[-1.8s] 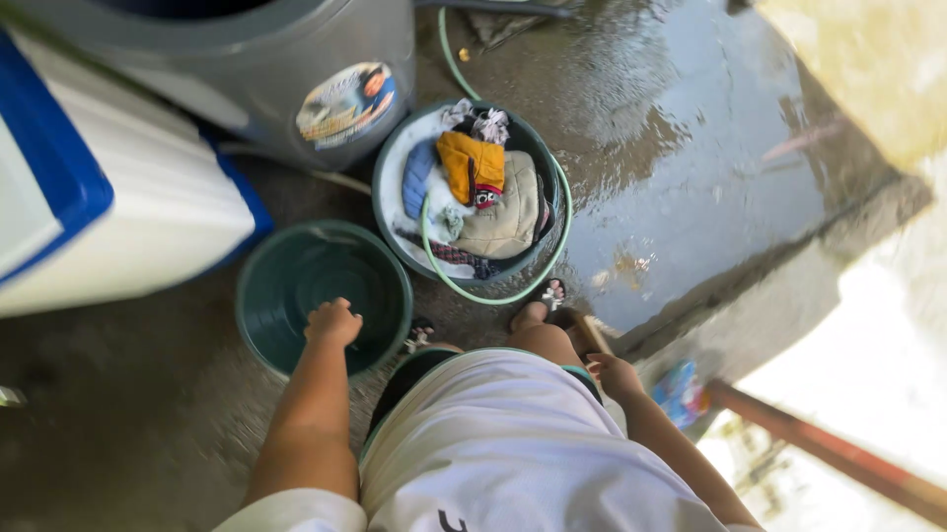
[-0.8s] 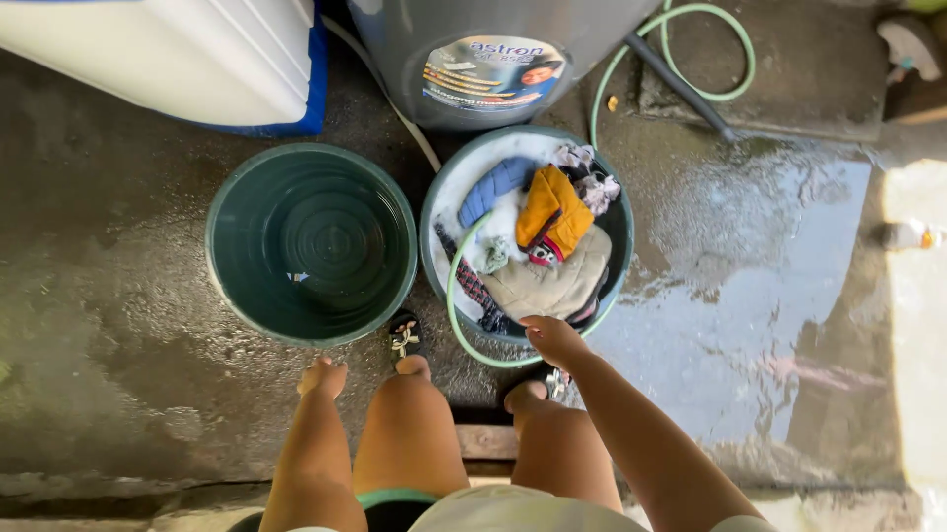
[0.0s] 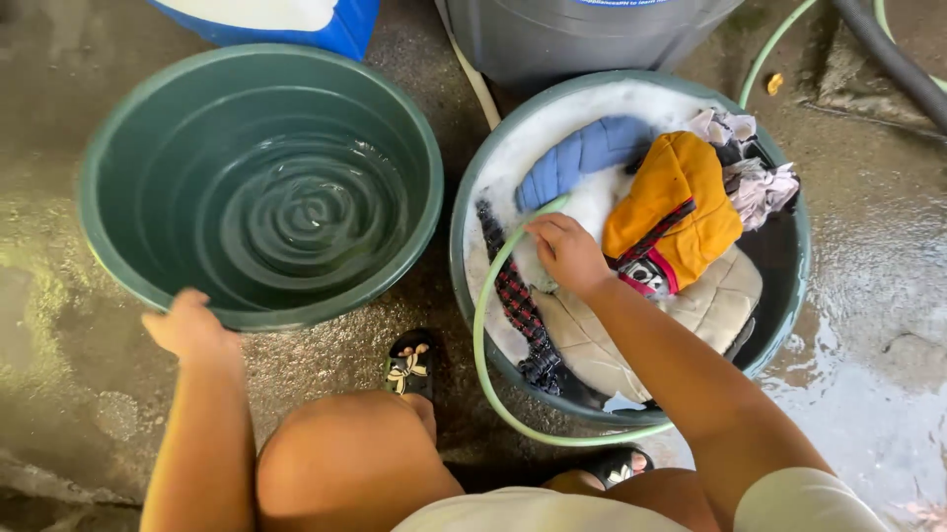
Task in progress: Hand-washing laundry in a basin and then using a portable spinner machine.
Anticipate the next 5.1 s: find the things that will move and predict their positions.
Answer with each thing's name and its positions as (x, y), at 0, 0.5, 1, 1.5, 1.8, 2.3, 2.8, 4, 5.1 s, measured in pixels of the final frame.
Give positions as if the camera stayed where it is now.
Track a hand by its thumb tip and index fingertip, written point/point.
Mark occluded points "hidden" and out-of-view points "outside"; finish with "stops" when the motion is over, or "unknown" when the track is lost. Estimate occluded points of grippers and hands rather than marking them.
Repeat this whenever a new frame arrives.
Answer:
small green plastic basin: (262, 188) (156, 160) (522, 208) outside outside outside outside stops
beige garment with black trim: (651, 325) (651, 325) (651, 325) (651, 325) (651, 325) (656, 290) (639, 283) (627, 272) (749, 256)
left hand: (206, 292)/(174, 290) (112, 273)/(87, 273) (290, 517)/outside outside (693, 368)/(690, 309) (610, 344)/(631, 284) (542, 302)/(548, 285) (576, 317)/(595, 246) (650, 275)/(659, 205)
right hand: (540, 237)/(528, 226) (592, 231)/(580, 220) (757, 326)/(782, 278) (919, 503)/(901, 468) (813, 509)/(812, 502) (801, 468)/(796, 460) (741, 396)/(732, 385) (630, 311)/(623, 270) (750, 298)/(745, 241)

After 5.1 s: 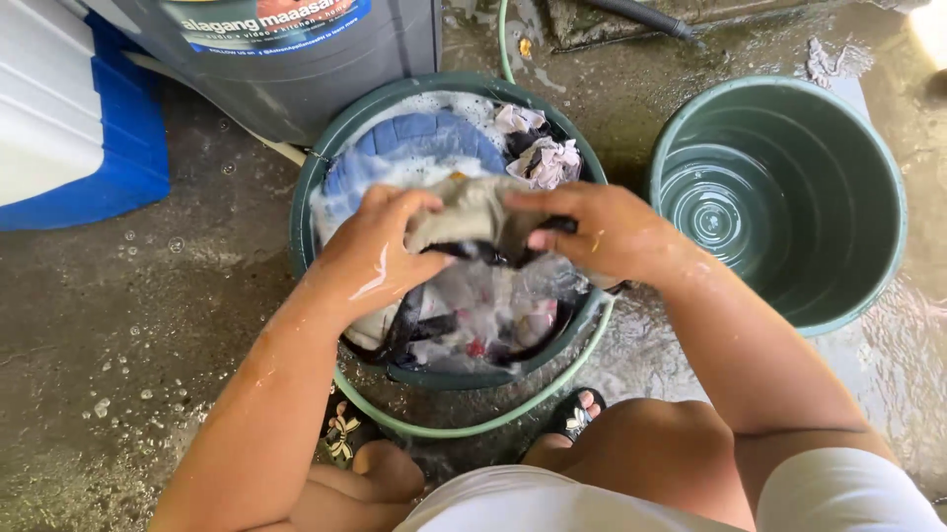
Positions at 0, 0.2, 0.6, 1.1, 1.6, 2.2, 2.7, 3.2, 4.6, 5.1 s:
beige garment with black trim: (466, 225) (453, 238) (493, 260) (488, 284) (509, 285) (530, 248) (565, 294) (713, 270) (733, 247) (733, 247)
gray-pink garment with red straps and black lining: (488, 313) (488, 313) (488, 313) (488, 313) (488, 313) (488, 313) (488, 313) (488, 313) (479, 262) (501, 309)
left hand: (450, 265)/(436, 208) (472, 238)/(440, 213) (466, 279)/(448, 254) (436, 252)/(452, 274) (421, 205)/(484, 187) (424, 203)/(481, 189) (555, 304)/(554, 283) (616, 319)/(612, 273) (387, 187)/(369, 169) (484, 303)/(477, 282)
right hand: (532, 248)/(513, 205) (500, 281)/(482, 196) (466, 302)/(466, 269) (501, 280)/(499, 249) (567, 360)/(561, 323) (572, 224)/(542, 222) (517, 233)/(522, 243) (814, 218)/(811, 237) (632, 247)/(586, 196) (527, 320)/(499, 265)

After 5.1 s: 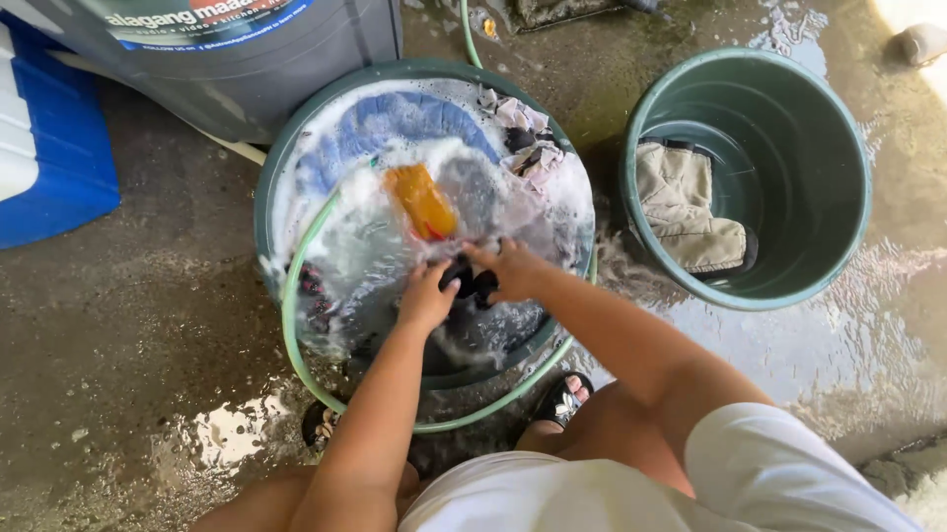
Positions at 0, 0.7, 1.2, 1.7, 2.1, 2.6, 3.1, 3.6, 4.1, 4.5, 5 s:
gray-pink garment with red straps and black lining: (471, 284) (455, 275) (456, 262) (472, 226) (421, 230) (432, 242) (473, 204) (546, 240) (711, 189) (812, 230) (733, 200)
mustard yellow garment with plaid trim: (422, 201) (422, 201) (422, 201) (422, 201) (422, 201) (422, 201) (422, 201) (422, 201) (422, 201) (452, 258) (525, 283)
left hand: (454, 280)/(445, 260) (416, 214)/(423, 223) (399, 205)/(446, 197) (406, 209)/(440, 194) (346, 195)/(396, 180) (383, 202)/(420, 184) (455, 227)/(455, 181) (580, 316)/(592, 286) (567, 263)/(589, 247) (498, 316)/(475, 277) (549, 285)/(537, 239)
right hand: (496, 292)/(465, 241) (463, 255)/(474, 240) (523, 248)/(529, 247) (498, 264)/(468, 276) (502, 285)/(505, 231) (481, 305)/(490, 260) (536, 154)/(505, 183) (475, 186)/(504, 194) (682, 142)/(703, 121) (690, 224)/(711, 187) (546, 328)/(516, 257)

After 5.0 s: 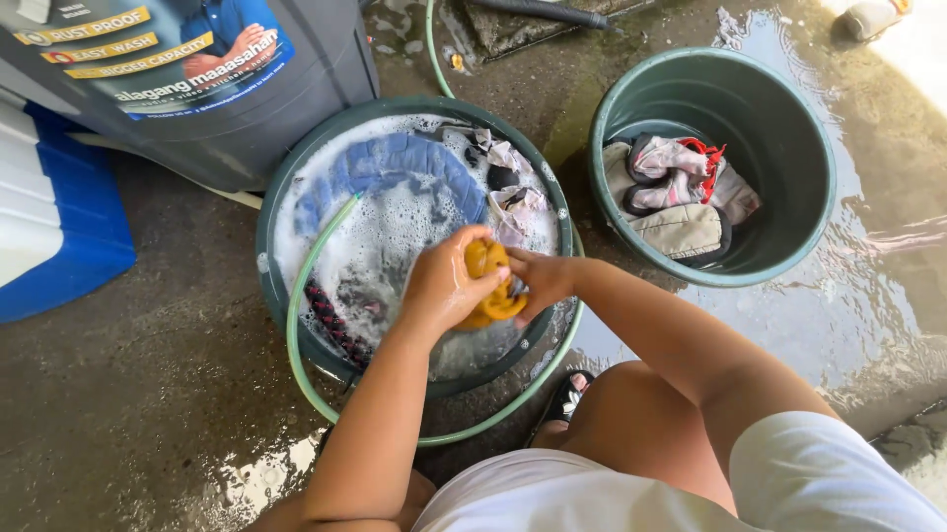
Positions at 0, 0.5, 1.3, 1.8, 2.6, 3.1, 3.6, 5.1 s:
mustard yellow garment with plaid trim: (491, 281) (419, 279) (427, 268) (406, 249) (482, 220) (629, 159) stops
blue quilted garment with maroon lining: (392, 167) (392, 167) (392, 167) (392, 167) (392, 167) (392, 167) (431, 265) (379, 269)
left hand: (505, 276)/(489, 236) (383, 252)/(383, 241) (391, 248)/(442, 261) (401, 203)/(418, 191) (453, 195)/(453, 184) (466, 246)/(434, 192) (490, 335)/(471, 339) (354, 243)/(379, 225)
right hand: (519, 320)/(481, 257) (480, 273)/(459, 243) (451, 278)/(447, 236) (472, 217)/(455, 196) (531, 185)/(508, 188) (697, 181)/(681, 182) (530, 254)/(522, 235) (456, 279)/(421, 234)

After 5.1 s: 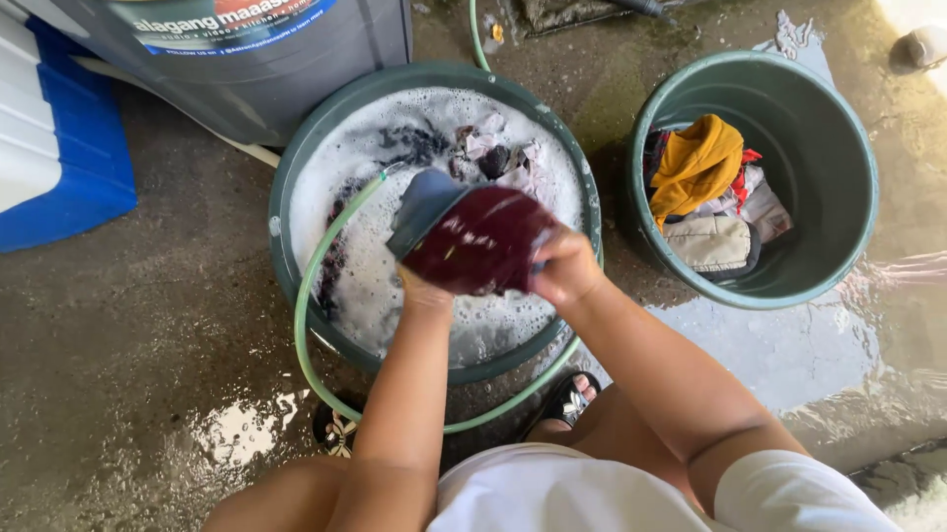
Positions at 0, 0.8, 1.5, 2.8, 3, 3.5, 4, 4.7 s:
blue quilted garment with maroon lining: (471, 236) (484, 189) (515, 243) (721, 184) stops
light green garden hose: (329, 236) (329, 236) (329, 236) (329, 236) (329, 236) (389, 210) (390, 231) (386, 258)
left hand: (420, 209)/(447, 195) (426, 191)/(420, 169) (500, 277)/(505, 242) (443, 212)/(463, 229) (408, 187)/(410, 187) (397, 219)/(393, 216) (408, 236)/(404, 229) (409, 255)/(408, 246)
right hand: (530, 262)/(496, 211) (568, 124)/(523, 136) (506, 195)/(498, 211) (471, 253)/(462, 231) (444, 210)/(438, 201) (442, 175)/(430, 177) (435, 174)/(443, 198) (454, 189)/(450, 213)

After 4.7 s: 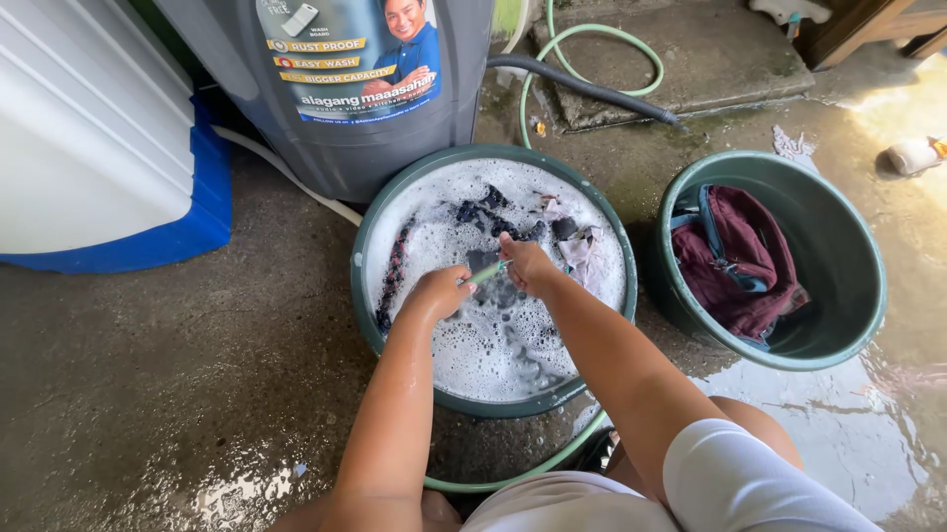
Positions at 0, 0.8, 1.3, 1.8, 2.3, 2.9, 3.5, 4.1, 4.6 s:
red and black plaid garment: (394, 273) (394, 273) (394, 273) (522, 287) (542, 342) (540, 309) (508, 371) (546, 254) (577, 284)
light green garden hose: (468, 281) (426, 265) (412, 266) (405, 294) stops
left hand: (473, 287)/(469, 280) (434, 267)/(432, 270) (430, 270)/(409, 254) (443, 280)/(426, 251) (499, 358)/(488, 354) (496, 271)/(503, 277) (491, 333)/(476, 323) (489, 244)/(476, 251) (511, 244)/(539, 246)
right hand: (505, 238)/(500, 258) outside (460, 169)/(454, 154) (519, 342)/(519, 341) (583, 321)/(568, 306) (602, 277)/(600, 256) (552, 381)/(548, 359) (616, 268)/(584, 233) (671, 293)/(606, 258)

